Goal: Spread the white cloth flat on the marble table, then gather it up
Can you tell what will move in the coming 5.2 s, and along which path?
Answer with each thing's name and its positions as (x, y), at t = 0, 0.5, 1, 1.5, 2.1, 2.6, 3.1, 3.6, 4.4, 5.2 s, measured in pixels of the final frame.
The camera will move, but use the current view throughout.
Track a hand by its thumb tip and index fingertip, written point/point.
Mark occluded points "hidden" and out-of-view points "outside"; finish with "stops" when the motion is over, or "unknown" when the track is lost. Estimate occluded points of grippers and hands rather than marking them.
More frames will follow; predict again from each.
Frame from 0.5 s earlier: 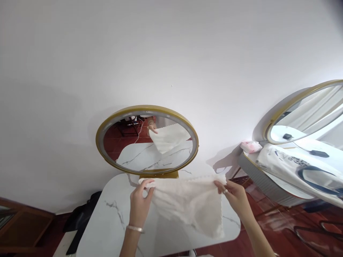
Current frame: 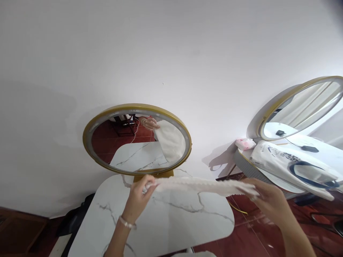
white cloth: (201, 186) (206, 203) (196, 203) (190, 191) (193, 193) (197, 195) (196, 180) (199, 203) (183, 208) (150, 215)
left hand: (159, 185)/(156, 186) (167, 186)/(169, 187) (180, 191)/(181, 182) (183, 167)/(181, 166) (186, 181)/(182, 171) (193, 203)/(191, 189) (192, 187)/(190, 176) (198, 224)/(194, 207) (169, 190)/(165, 180) (151, 234)/(146, 216)
right hand: (241, 191)/(237, 186) (230, 184)/(232, 182) (201, 177)/(199, 170) (189, 167)/(190, 161) (195, 176)/(196, 168) (204, 190)/(205, 179) (200, 177)/(202, 168) (210, 212)/(212, 196) (186, 190)/(189, 178) (160, 196)/(162, 183)

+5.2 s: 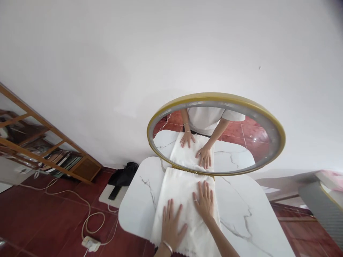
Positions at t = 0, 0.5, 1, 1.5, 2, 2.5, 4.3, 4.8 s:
white cloth: (185, 208) (158, 204) (152, 195) (157, 182) (147, 202) (164, 197) (138, 210) (151, 236)
left hand: (184, 226)/(182, 208) (153, 214)/(153, 199) (154, 178)/(154, 168) (155, 170)/(155, 162) (139, 210)/(140, 197) (158, 199)/(159, 186) (123, 189)/(125, 194) outside
right hand: (195, 194)/(201, 183) (166, 192)/(169, 185) (159, 186)/(162, 176) (160, 164)/(167, 158) (151, 206)/(152, 192) (167, 198)/(172, 187) (144, 225)/(148, 209) unknown

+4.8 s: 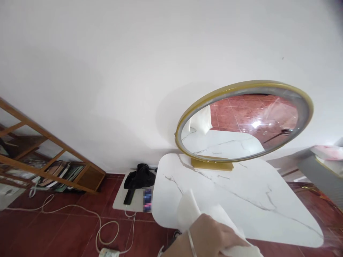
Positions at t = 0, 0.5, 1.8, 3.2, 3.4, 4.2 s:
white cloth: (209, 218) (237, 119) (221, 121) (216, 117) (205, 125) hidden
left hand: outside/(249, 246) (199, 83)/(195, 86) (195, 106)/(196, 93) (199, 120)/(203, 108) (193, 136)/(193, 125) unknown

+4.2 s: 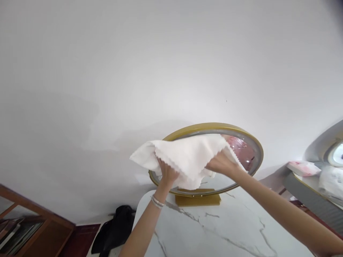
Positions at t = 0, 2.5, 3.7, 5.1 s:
white cloth: hidden (241, 170) (246, 205) outside

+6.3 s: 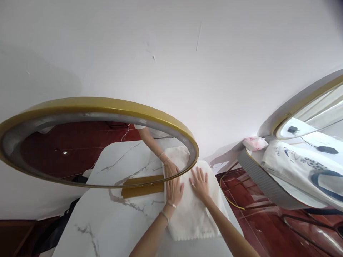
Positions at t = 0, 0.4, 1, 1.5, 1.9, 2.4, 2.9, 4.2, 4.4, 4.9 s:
white cloth: (193, 201) (196, 220) (193, 207) (195, 206) (195, 205) (200, 213) (202, 223) (162, 235) (148, 239) outside
left hand: (181, 185)/(179, 176) (178, 209)/(179, 196) (185, 183)/(179, 175) (183, 208)/(182, 194) (183, 209)/(182, 195) (190, 226)/(190, 209) (184, 210)/(185, 197) outside/(165, 235) outside/(150, 237) outside/(103, 251)
right hand: (191, 180)/(192, 171) (220, 238)/(215, 224) (202, 195)/(202, 184) (196, 188)/(197, 177) (201, 196)/(201, 184) (214, 220)/(216, 205) (213, 224)/(216, 207) (176, 213)/(179, 199) (162, 215)/(165, 201) (120, 232)/(123, 216)

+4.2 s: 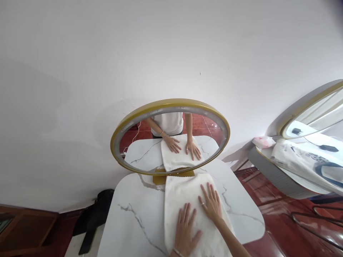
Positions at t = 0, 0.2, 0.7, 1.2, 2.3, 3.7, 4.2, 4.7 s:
white cloth: (192, 213) (181, 216) (144, 228) (141, 209) (143, 231) (141, 229) (147, 205) (157, 157)
left hand: (199, 232)/(196, 211) (186, 233)/(184, 213) (146, 243)/(146, 223) (137, 186)/(135, 177) (139, 230)/(136, 215) (134, 224)/(135, 214) unknown
right hand: (200, 197)/(202, 185) (188, 199)/(191, 186) (155, 211)/(157, 197) (147, 191)/(147, 179) (147, 234)/(145, 217) unknown

